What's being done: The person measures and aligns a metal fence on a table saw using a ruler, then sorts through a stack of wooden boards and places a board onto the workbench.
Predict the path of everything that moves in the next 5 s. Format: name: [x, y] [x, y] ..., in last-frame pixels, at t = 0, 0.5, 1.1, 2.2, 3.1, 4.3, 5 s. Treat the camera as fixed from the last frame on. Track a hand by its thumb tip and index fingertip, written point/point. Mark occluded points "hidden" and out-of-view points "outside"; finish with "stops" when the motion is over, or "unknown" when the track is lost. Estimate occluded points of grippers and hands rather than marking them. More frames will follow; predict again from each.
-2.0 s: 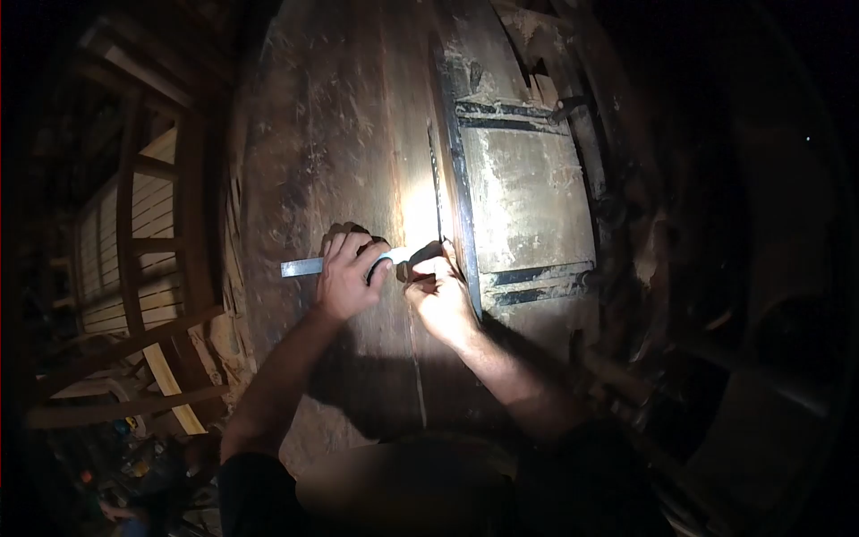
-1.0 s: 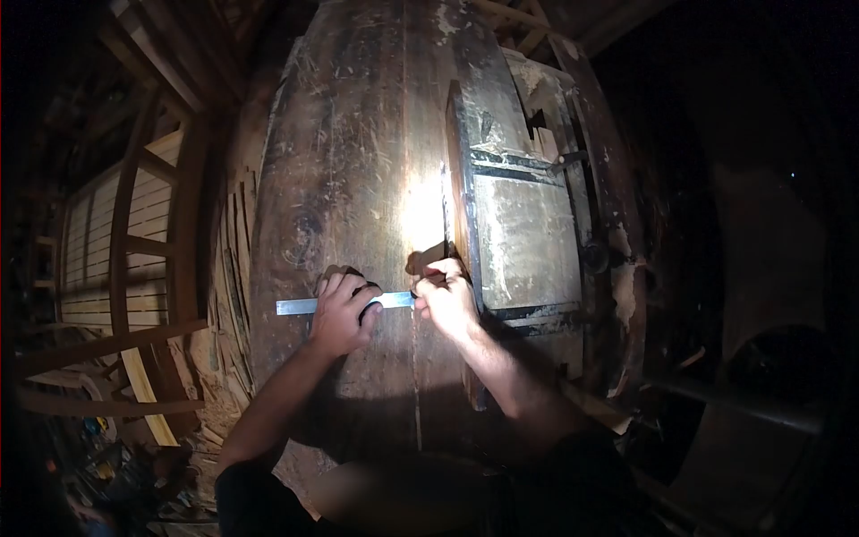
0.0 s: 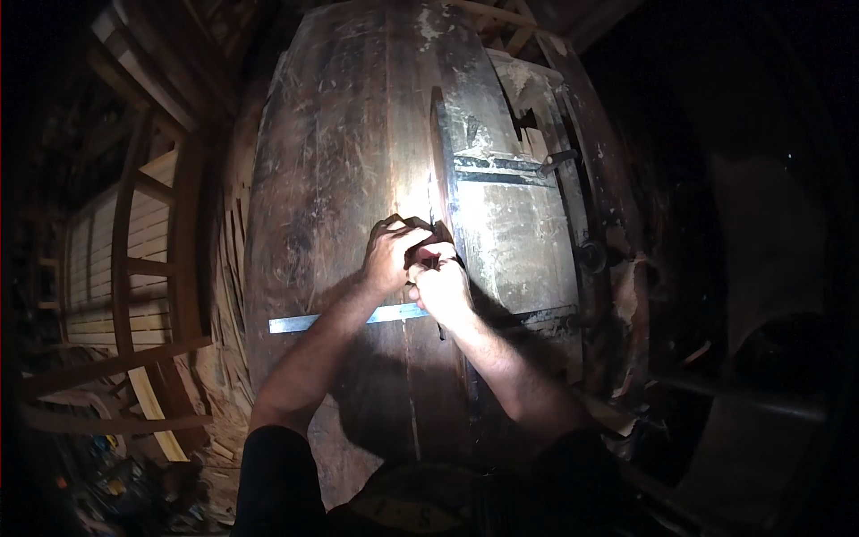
steel ruler: [354, 317] [354, 317] [354, 317] [354, 317] [334, 283] [365, 209] [366, 208]
metal table saw fence: [452, 244] [452, 243] [453, 242] [456, 235] [456, 232] stops
left hand: [424, 254]/[425, 234] [427, 252]/[429, 233] [431, 248]/[430, 233] [397, 260]/[397, 247] [344, 292]/[340, 279] [397, 214]/[400, 194] [420, 210]/[418, 194]
right hand: [411, 267]/[420, 258] [411, 270]/[421, 257] [416, 293]/[422, 266] [434, 311]/[437, 272] stops

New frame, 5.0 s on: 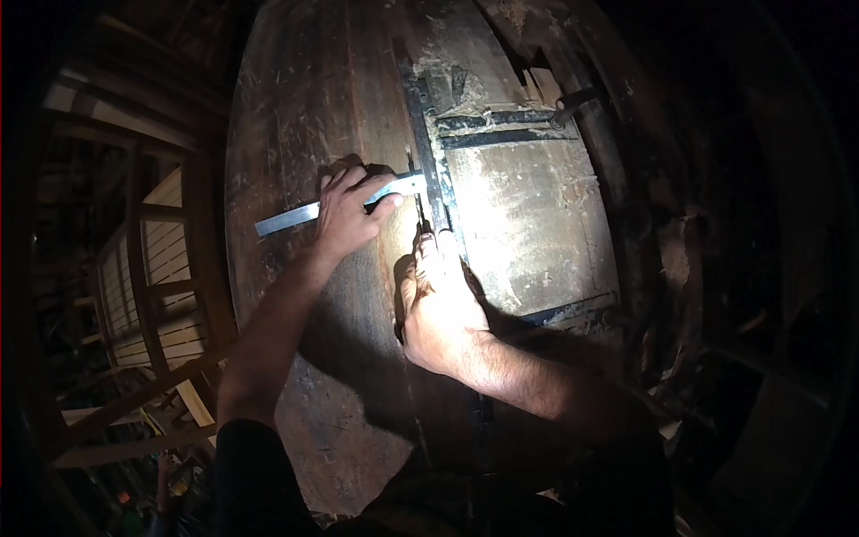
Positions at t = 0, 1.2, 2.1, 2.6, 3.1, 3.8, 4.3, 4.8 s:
metal table saw fence: [440, 217] [442, 219] [441, 215] [442, 222] [443, 230] stops
left hand: [397, 200]/[392, 180] [408, 198]/[402, 177] [398, 204]/[392, 186] [404, 204]/[405, 180] [405, 201]/[409, 172] [405, 202]/[403, 182] [400, 204]/[391, 195] [401, 204]/[393, 196]
right hand: [422, 329]/[419, 286] [414, 323]/[414, 273] [352, 148]/[365, 152] [337, 106]/[350, 108] [349, 106]/[343, 105] [331, 151]/[338, 152] [322, 158]/[329, 155] [326, 156]/[335, 153]

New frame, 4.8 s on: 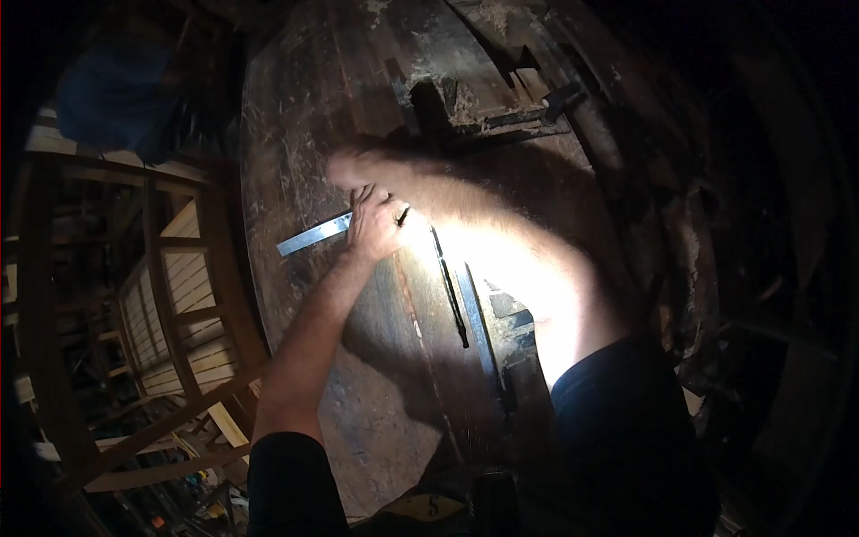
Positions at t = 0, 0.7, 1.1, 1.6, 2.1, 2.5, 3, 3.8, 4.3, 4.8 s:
left hand: [411, 214]/[403, 208] [414, 213]/[406, 203] [411, 215]/[402, 210] [413, 211]/[406, 204] [415, 210]/[416, 196] stops
right hand: [336, 178]/[344, 174] [352, 165]/[353, 163] [357, 178]/[361, 174] [342, 181]/[344, 180] [349, 148]/[351, 148] [528, 101]/[527, 92] [556, 69]/[560, 79] [549, 92]/[560, 82] [548, 76]/[553, 88] [567, 100]/[561, 77]

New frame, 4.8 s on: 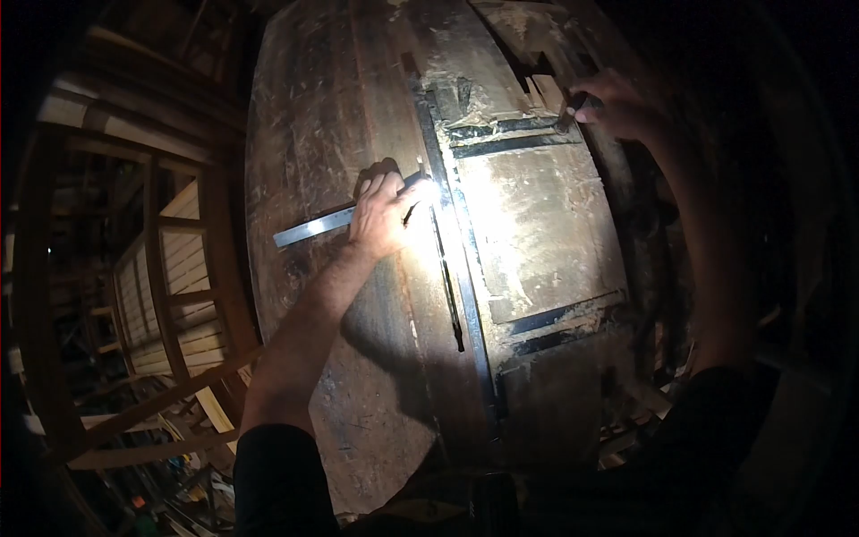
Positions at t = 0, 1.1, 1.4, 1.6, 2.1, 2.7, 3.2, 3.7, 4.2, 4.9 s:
right hand: [583, 111]/[579, 87] [578, 114]/[579, 91] [561, 89]/[575, 99] [564, 85]/[574, 101] [572, 88]/[580, 82] [558, 85]/[585, 100] [556, 89]/[546, 96] [564, 84]/[560, 81] [561, 83]/[566, 78] [567, 119]/[556, 104]

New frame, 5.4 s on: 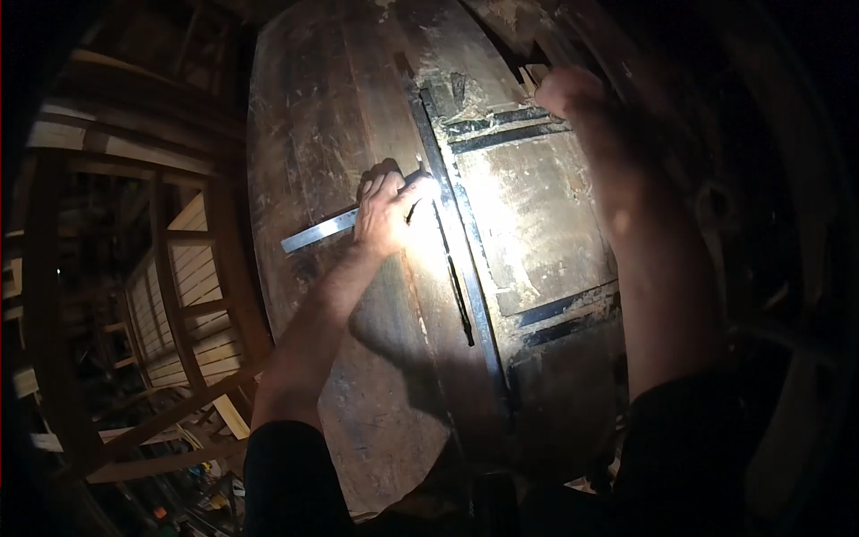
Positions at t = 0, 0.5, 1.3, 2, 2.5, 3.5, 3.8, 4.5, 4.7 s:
steel ruler: [357, 217] [357, 217] [355, 218] [358, 219] [356, 232] [376, 298] [377, 299] [383, 314] [389, 317]
left hand: [422, 206]/[425, 182] [424, 204]/[426, 181] [425, 204]/[426, 181] [423, 203]/[425, 183] [418, 213]/[400, 197] [440, 279]/[423, 265] [440, 285]/[425, 270] [423, 311]/[423, 293] [429, 312]/[430, 293]
right hand: [549, 92]/[548, 85] [549, 93]/[552, 88] [550, 91]/[552, 86] [550, 91]/[552, 86] [548, 88]/[552, 86] [427, 197]/[436, 120] [440, 210]/[436, 131] stops

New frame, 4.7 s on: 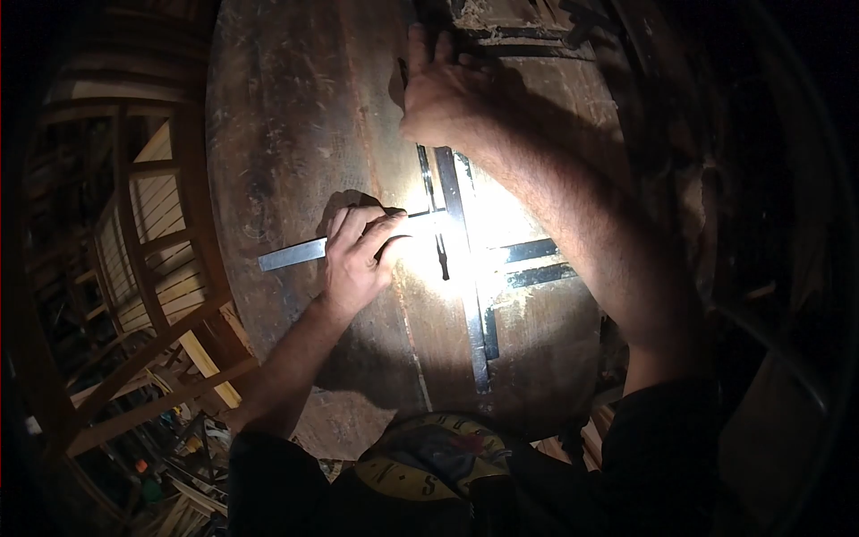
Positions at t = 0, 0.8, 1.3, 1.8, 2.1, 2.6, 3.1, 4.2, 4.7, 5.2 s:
left hand: [399, 238]/[402, 215] [400, 235]/[401, 214] [400, 232]/[401, 213] [400, 233]/[401, 211] [400, 232]/[402, 211] [401, 233]/[406, 211] [389, 238]/[419, 210] stops
right hand: [422, 113]/[428, 28] [424, 111]/[429, 24] [428, 108]/[433, 26] [428, 109]/[429, 26] [427, 111]/[429, 28] [427, 110]/[429, 25] [422, 116]/[429, 28] [653, 265]/[665, 237] [667, 269]/[650, 238] [658, 274]/[665, 251]

